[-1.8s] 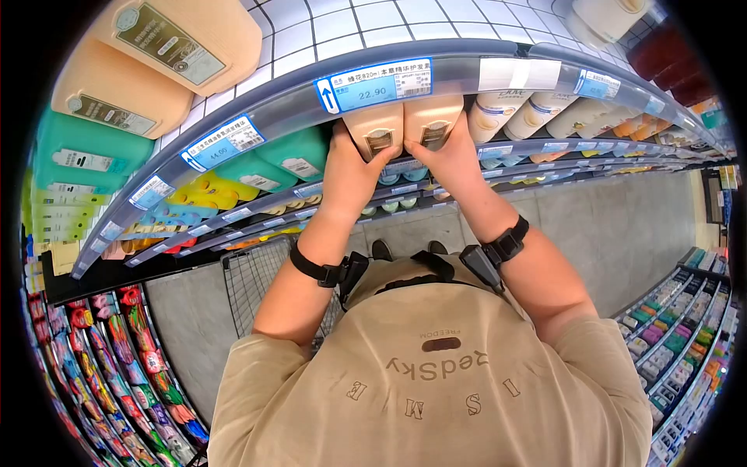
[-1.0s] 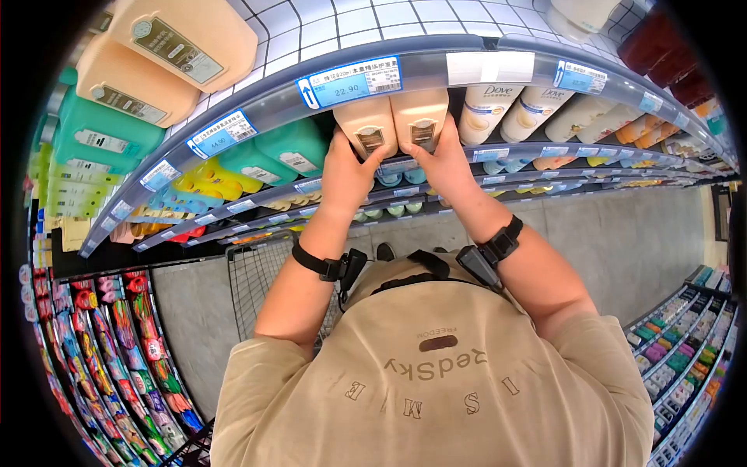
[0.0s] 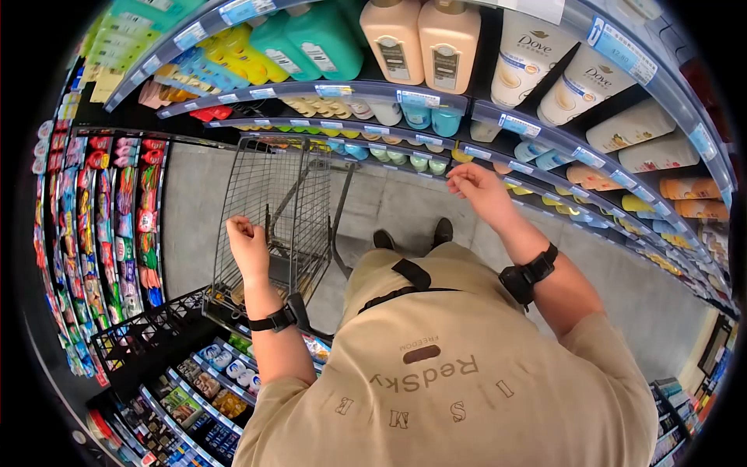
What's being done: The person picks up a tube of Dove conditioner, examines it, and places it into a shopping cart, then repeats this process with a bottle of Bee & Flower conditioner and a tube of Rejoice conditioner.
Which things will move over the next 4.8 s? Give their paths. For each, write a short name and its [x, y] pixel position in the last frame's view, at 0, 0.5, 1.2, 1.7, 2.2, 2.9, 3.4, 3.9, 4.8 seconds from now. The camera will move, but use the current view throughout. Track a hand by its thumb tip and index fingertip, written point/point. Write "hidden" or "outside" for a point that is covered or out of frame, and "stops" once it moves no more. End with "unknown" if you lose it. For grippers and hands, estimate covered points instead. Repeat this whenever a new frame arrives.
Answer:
metal shopping cart: [275, 228] [275, 228] [272, 242] [285, 248] [312, 250] [333, 252] [334, 244] [332, 247] [330, 227]
left hand: [254, 224]/[247, 219] [247, 259]/[243, 254] [303, 295]/[296, 286] [317, 305]/[310, 299] [341, 311]/[347, 312] [375, 313]/[379, 321] [375, 311]/[376, 315] [373, 312]/[372, 312] [348, 270]/[346, 264]
right hand: [456, 175]/[449, 173] [439, 221]/[433, 217] [429, 340]/[426, 333] [434, 351]/[431, 344] [515, 369]/[510, 362] [547, 368]/[543, 362] [544, 364]/[540, 359] [543, 360]/[538, 355] [528, 329]/[524, 320]

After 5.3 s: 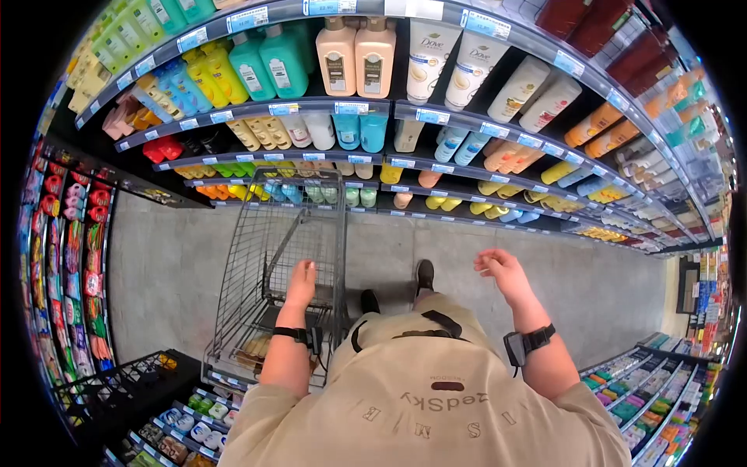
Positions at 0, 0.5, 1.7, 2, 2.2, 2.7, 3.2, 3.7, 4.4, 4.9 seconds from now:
white Dove conditioner tube: [428, 60] [428, 60] [428, 60] [428, 60] [426, 72] [425, 90] [465, 133] [446, 190] [358, 335] [314, 390]
left hand: [312, 261]/[310, 258] [314, 258]/[310, 257] [419, 74]/[407, 43] [423, 62]/[416, 37] [420, 61]/[417, 38] [437, 83]/[438, 65] [500, 128]/[498, 106] [464, 169]/[453, 160] [312, 361]/[307, 349] [292, 427]/[288, 421]
right hand: [485, 255]/[478, 252] [488, 186]/[480, 184] [471, 101]/[459, 70] [465, 82]/[459, 53] [466, 73]/[462, 47] [481, 89]/[466, 63] [511, 143]/[491, 108] [499, 218]/[478, 204] [395, 335]/[377, 323] [326, 378]/[314, 369]

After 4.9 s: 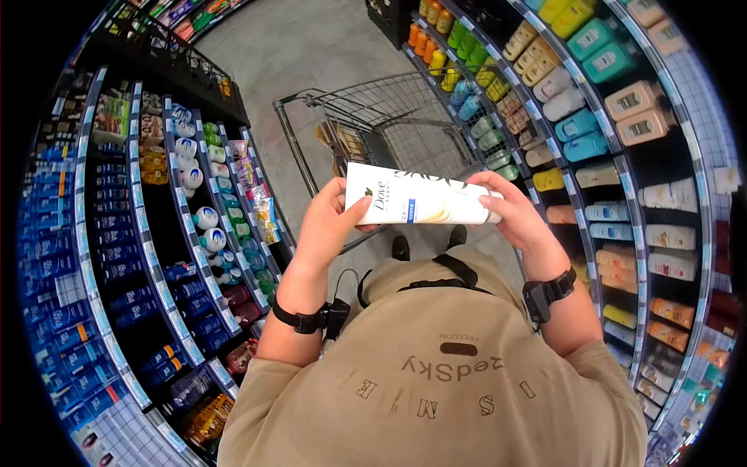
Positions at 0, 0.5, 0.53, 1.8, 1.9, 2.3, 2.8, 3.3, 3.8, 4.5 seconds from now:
white Dove conditioner tube: [418, 198] [415, 183] [416, 178] [421, 168] [420, 170] [415, 180] [414, 182] [409, 191] stops
left hand: [367, 193]/[366, 187] [387, 177]/[380, 163] [389, 172]/[382, 158] [423, 154]/[412, 166] [420, 167]/[411, 178] [414, 181]/[405, 190] [412, 188]/[407, 200] [400, 163]/[397, 176] [351, 179]/[353, 183] [404, 159]/[410, 164]
right hand: [480, 195]/[467, 182] [459, 184]/[449, 175] [460, 179]/[449, 171] [427, 162]/[426, 164] [423, 165]/[422, 167] [415, 187]/[412, 192] [416, 183]/[412, 186] [430, 160]/[426, 164] [487, 157]/[476, 158] [560, 224]/[554, 231]

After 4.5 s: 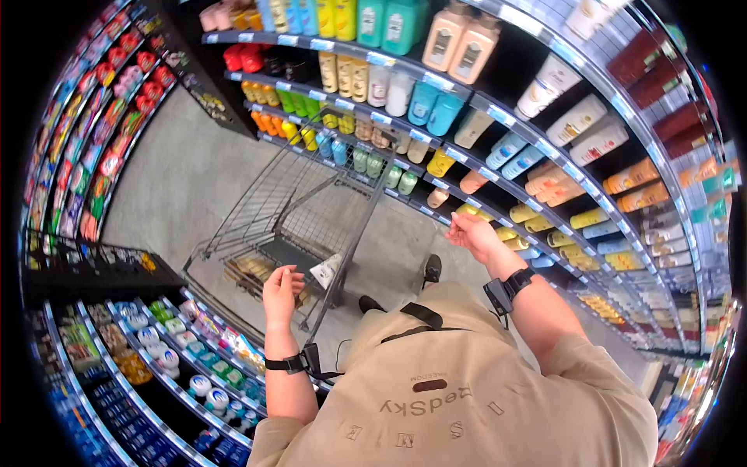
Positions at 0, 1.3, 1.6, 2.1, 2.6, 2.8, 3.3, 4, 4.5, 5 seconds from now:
white Dove conditioner tube: [546, 85] [546, 85] [546, 85] [546, 95] [552, 96] [555, 104] [525, 165] [404, 233] [310, 299] [274, 279]
left hand: [286, 265]/[295, 264] [503, 121]/[500, 118] [521, 92]/[518, 83] [541, 80]/[540, 74] [555, 98]/[556, 90] [555, 106]/[561, 96] [526, 147]/[522, 143] [358, 219]/[358, 219] [263, 309]/[272, 307] [238, 294]/[255, 294]
right hand: [454, 211]/[453, 223] [572, 168]/[563, 150] [578, 137]/[572, 110] [571, 114]/[573, 95] [581, 129]/[578, 104] [588, 136]/[582, 110] [537, 179]/[520, 160] [441, 239]/[425, 234] [342, 261]/[324, 265] [289, 229]/[286, 228]

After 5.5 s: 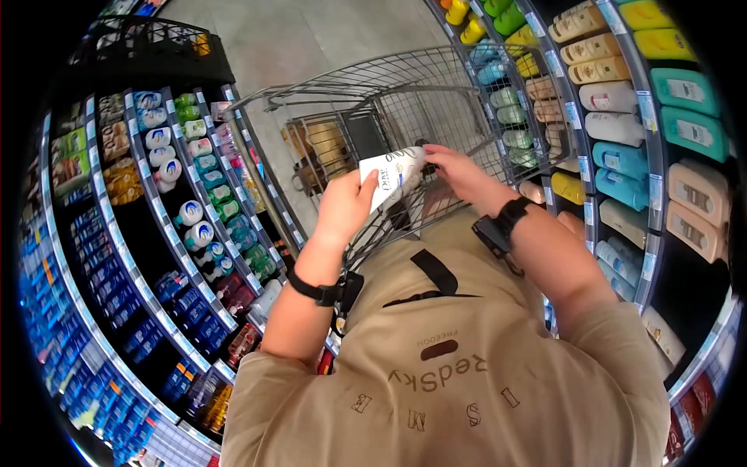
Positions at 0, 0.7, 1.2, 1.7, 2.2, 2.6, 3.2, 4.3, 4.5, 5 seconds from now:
white Dove conditioner tube: [392, 173] [404, 161] [399, 162] [399, 167] [399, 167] [399, 167] [399, 167] hidden hidden hidden
left hand: [376, 170]/[371, 181] [398, 168]/[390, 174] [398, 168]/[391, 178] [383, 169]/[380, 175] [310, 224]/[312, 225] [322, 241]/[324, 241] [427, 234]/[426, 234] [602, 327]/[602, 320] [613, 326]/[613, 320] [666, 341]/[679, 332]
right hand: [427, 152]/[422, 143] [399, 173]/[390, 169] [420, 172]/[418, 171] [448, 161]/[441, 159] [498, 200]/[487, 190] [517, 256]/[509, 245] [549, 324]/[545, 311] [604, 390]/[610, 376] [613, 388]/[625, 372] [642, 385]/[661, 373]

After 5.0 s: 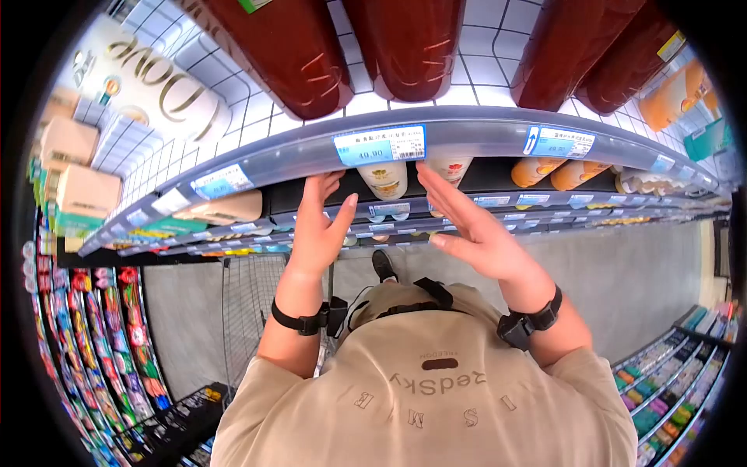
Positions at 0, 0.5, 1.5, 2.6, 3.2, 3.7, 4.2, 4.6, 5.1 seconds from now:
white Bee & Flower conditioner bottle with yellow label: [384, 179] [383, 185] [369, 267] [272, 441] [262, 466] [245, 426] [250, 370] [283, 346] [283, 343]
left hand: [353, 194]/[336, 162] [388, 182]/[387, 161] [409, 300]/[369, 256] outside/[234, 432] outside/[232, 466] [235, 454]/[229, 434] [237, 385]/[241, 383] [276, 350]/[276, 354] [282, 345]/[281, 351]
right hand: [435, 238]/[428, 167] [409, 227]/[413, 161] [440, 325]/[411, 280] [315, 448]/[309, 438] [274, 457]/[277, 450] [237, 397]/[245, 400] [241, 346]/[249, 345] [283, 345]/[290, 341] [282, 351]/[288, 345]

